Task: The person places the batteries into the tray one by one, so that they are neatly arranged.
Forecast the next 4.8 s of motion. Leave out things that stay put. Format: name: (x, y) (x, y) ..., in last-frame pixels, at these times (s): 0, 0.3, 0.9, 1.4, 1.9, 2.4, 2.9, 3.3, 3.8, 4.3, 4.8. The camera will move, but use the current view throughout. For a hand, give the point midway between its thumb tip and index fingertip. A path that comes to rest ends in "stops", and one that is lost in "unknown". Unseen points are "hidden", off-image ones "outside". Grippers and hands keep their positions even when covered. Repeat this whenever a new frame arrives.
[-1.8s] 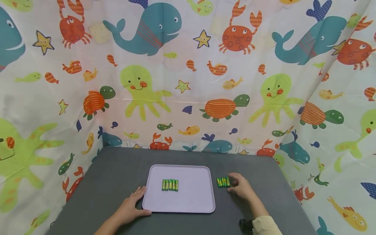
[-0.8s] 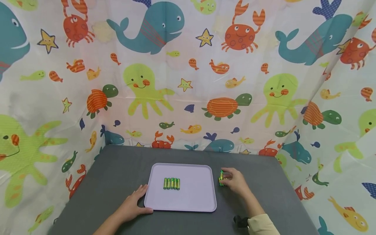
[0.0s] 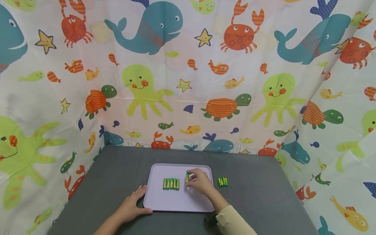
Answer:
green and yellow battery: (187, 178) (182, 183) stops
green and yellow battery: (226, 181) (226, 181) (226, 181) (226, 181) (227, 181) (218, 177) (190, 181) (184, 184) stops
right hand: (188, 178) (183, 182) (197, 174) (224, 177) (227, 181) (218, 176) (191, 181) (186, 184) (203, 176) (224, 179) (226, 180)

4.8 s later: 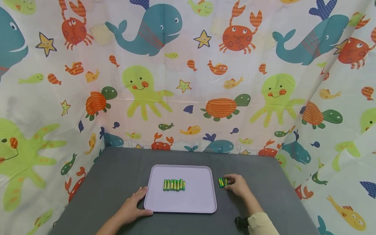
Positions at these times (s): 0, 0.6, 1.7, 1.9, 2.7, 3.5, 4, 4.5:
green and yellow battery: (226, 183) (198, 182) (186, 186) stops
green and yellow battery: (222, 183) (222, 183) (222, 183) (222, 183) (216, 179) (188, 185) stops
right hand: (226, 181) (199, 180) (219, 178) (223, 181) (216, 178) (190, 184) (213, 176) (222, 182)

